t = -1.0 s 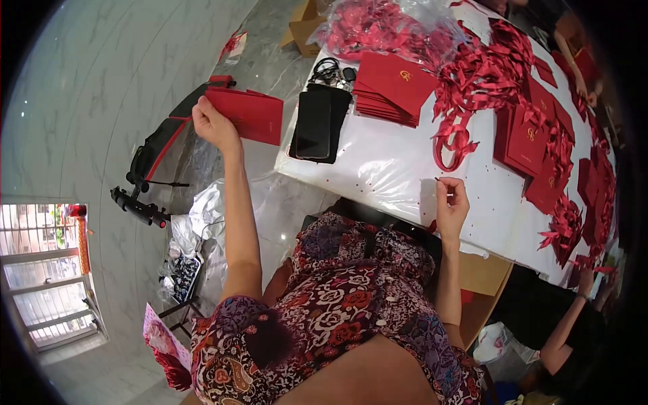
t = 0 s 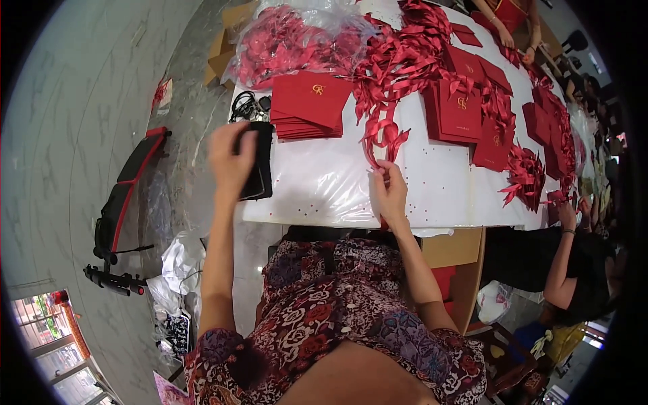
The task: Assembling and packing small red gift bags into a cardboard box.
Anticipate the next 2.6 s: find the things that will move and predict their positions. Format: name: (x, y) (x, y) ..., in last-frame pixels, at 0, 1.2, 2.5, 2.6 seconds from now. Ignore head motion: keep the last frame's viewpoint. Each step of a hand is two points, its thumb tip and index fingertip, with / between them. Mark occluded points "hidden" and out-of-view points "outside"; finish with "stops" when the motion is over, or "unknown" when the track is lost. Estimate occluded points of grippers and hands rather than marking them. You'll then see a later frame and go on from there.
red paper gift bag with gold logo: (312, 97) (344, 204) (344, 214) (345, 214)
red satin ribbon: (383, 208) (372, 185) (366, 204) (368, 205)
left hand: (252, 135)/(245, 123) (351, 190)/(348, 167) (355, 193)/(360, 188) (356, 193)/(361, 189)
right hand: (378, 173)/(378, 165) (372, 185)/(374, 181) stops

